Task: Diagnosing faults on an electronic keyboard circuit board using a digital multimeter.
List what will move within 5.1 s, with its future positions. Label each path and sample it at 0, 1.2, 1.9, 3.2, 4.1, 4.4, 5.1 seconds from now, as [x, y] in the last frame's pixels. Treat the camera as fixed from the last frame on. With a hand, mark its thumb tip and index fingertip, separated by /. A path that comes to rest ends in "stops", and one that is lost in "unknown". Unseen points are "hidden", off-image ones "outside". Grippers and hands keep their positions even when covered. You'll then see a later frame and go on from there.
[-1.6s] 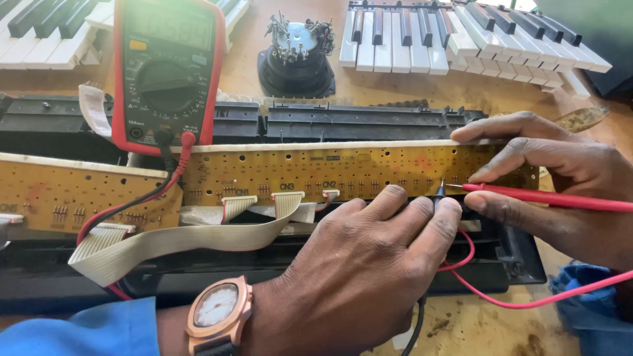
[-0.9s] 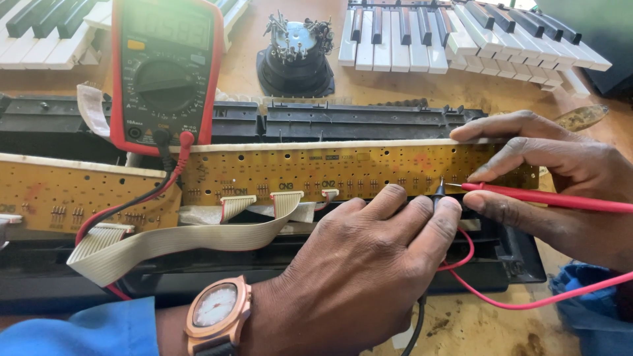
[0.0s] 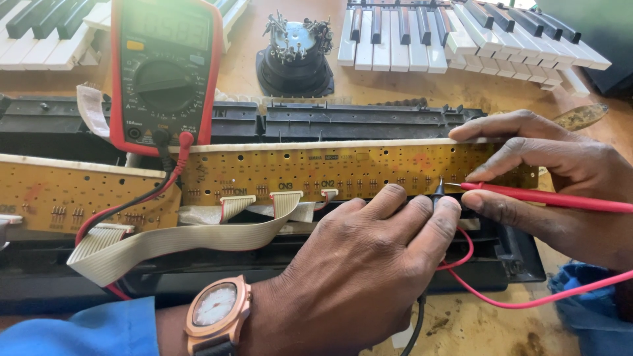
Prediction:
left hand: [420, 251]/[451, 198] [418, 254]/[451, 200] [426, 256]/[461, 201] [425, 259]/[463, 201] [430, 258]/[466, 202] stops

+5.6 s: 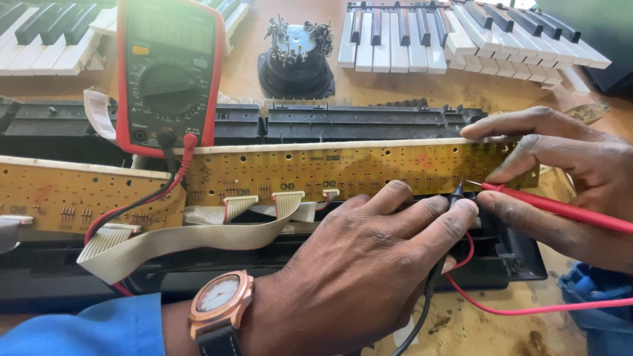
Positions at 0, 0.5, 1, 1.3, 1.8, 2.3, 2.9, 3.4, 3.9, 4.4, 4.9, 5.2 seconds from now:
red multimeter probe: [560, 208] [563, 208] [565, 207] [565, 210] [563, 208] [565, 208] [586, 193] [590, 210] [591, 217] [591, 216] [589, 213] [602, 216]
black multimeter probe: [454, 201] [454, 200] [453, 198] [453, 196] [454, 191] [452, 193] [456, 196] [452, 157] [452, 171] stops
left hand: [435, 255]/[474, 205] [445, 249]/[475, 208] [455, 252]/[477, 206] [455, 248]/[474, 200] [451, 244]/[474, 191] [452, 246]/[473, 195] [465, 253]/[477, 197] [489, 152]/[500, 141] [474, 175]/[480, 166] [474, 171]/[479, 166] [473, 179]/[479, 167] [476, 175]/[482, 165]
right hand: [482, 194]/[492, 192] [484, 193]/[495, 191] [481, 194]/[490, 189] [479, 195]/[489, 191] [486, 195]/[491, 187] [483, 195]/[489, 188] [505, 187]/[513, 177] [499, 189]/[519, 190] [503, 198]/[516, 198] [504, 198]/[516, 194] [502, 201]/[506, 193] [507, 197]/[520, 192]

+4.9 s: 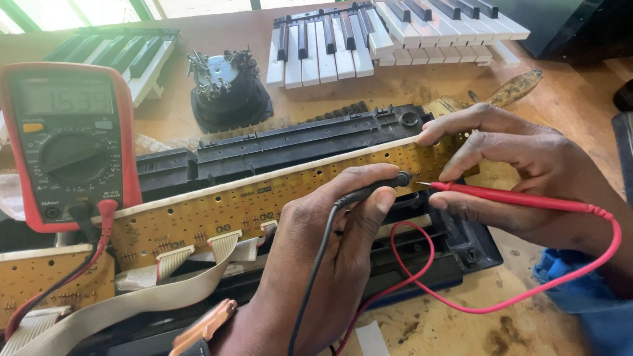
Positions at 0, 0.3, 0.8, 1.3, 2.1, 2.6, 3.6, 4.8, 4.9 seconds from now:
black multimeter probe: [370, 189] [372, 188] [377, 190] [376, 192] [376, 197] [378, 197] [379, 200] [390, 201] [390, 201]
left hand: [389, 193]/[401, 175] [389, 191]/[402, 174] [395, 194]/[410, 177] [394, 195]/[406, 175] [392, 198]/[407, 178] [394, 200]/[407, 178] [398, 203]/[410, 178] [405, 209]/[416, 175] [403, 210]/[418, 177]
right hand: [438, 201]/[442, 190] [441, 196]/[455, 187] [440, 194]/[454, 186] [437, 197]/[455, 187] [437, 198]/[450, 190] [436, 201]/[450, 190] [434, 203]/[452, 192] [444, 192]/[458, 188] [444, 192]/[458, 188]

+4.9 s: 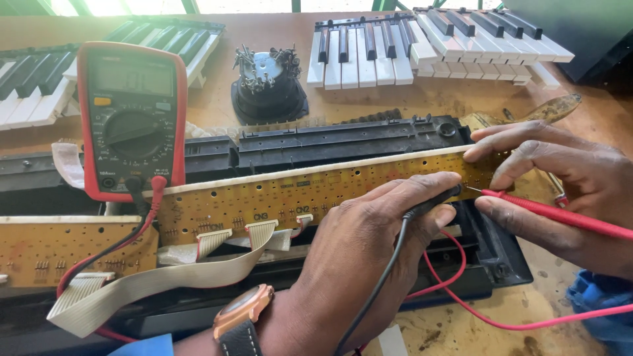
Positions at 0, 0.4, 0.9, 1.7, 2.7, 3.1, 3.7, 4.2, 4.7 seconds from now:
red multimeter probe: [560, 215] [558, 214] [543, 211] [549, 213] [550, 211] [547, 211] [551, 212] [555, 214] [577, 210]
black multimeter probe: [431, 202] [433, 204] [434, 206] [433, 211] [436, 208] [437, 208] [438, 210] [439, 213] [442, 213]
left hand: [447, 210]/[461, 181] [449, 211]/[460, 184] [450, 213]/[464, 186] [451, 217]/[465, 187] [453, 216]/[462, 184] [451, 217]/[464, 185] [453, 217]/[467, 188] [456, 221]/[466, 188] [462, 220]/[470, 183]
right hand: [480, 200]/[494, 198] [479, 207]/[494, 195] [479, 207]/[496, 197] [477, 206]/[494, 195] [484, 204]/[500, 199] [481, 204]/[500, 195] [481, 207]/[499, 196] [482, 206]/[500, 194] [496, 196]/[518, 194]

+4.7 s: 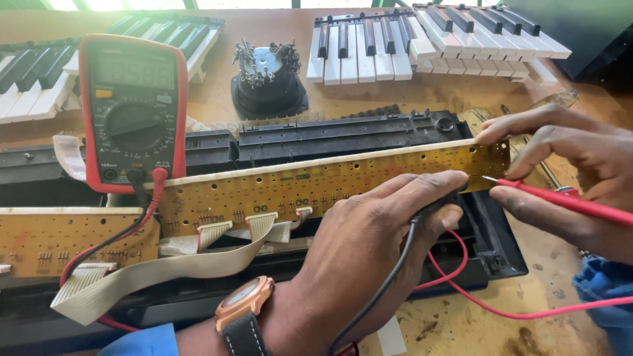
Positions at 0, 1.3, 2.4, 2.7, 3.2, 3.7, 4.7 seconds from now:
red multimeter probe: [569, 202] [564, 207] [566, 210] [566, 209] [567, 212] [569, 212] [582, 210]
black multimeter probe: [437, 204] [452, 216] [450, 216] [450, 215] [451, 218] [452, 224] [471, 208]
left hand: [456, 210]/[465, 175] [467, 222]/[479, 182] [469, 220]/[478, 183] [469, 221]/[478, 182] [469, 222]/[481, 183] [473, 228]/[480, 188] [488, 211]/[494, 177]

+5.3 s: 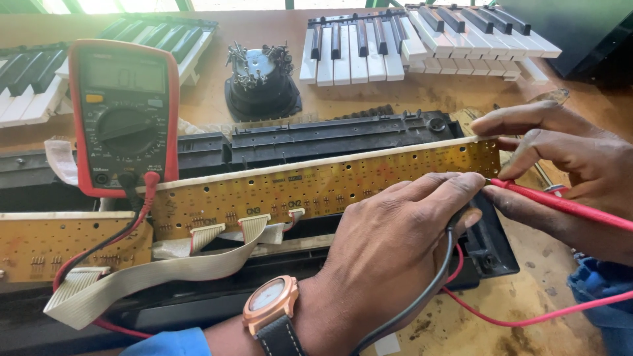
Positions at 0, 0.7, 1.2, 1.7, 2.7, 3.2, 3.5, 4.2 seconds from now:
red multimeter probe: [564, 205] [562, 210] [564, 206] [563, 206] [565, 213] [590, 213] [586, 215] [579, 212]
left hand: [473, 211]/[484, 178] [479, 212]/[486, 175] [478, 212]/[484, 176] [477, 212]/[486, 179] [476, 211]/[486, 177] [480, 214]/[486, 178] [493, 214]/[494, 176] [493, 219]/[495, 180]
right hand: [488, 191]/[499, 187] [485, 195]/[500, 194] [485, 188]/[508, 190] [483, 187]/[507, 192] [483, 192]/[503, 189] [503, 190]/[515, 188] [500, 194]/[517, 193] [494, 193]/[518, 192]

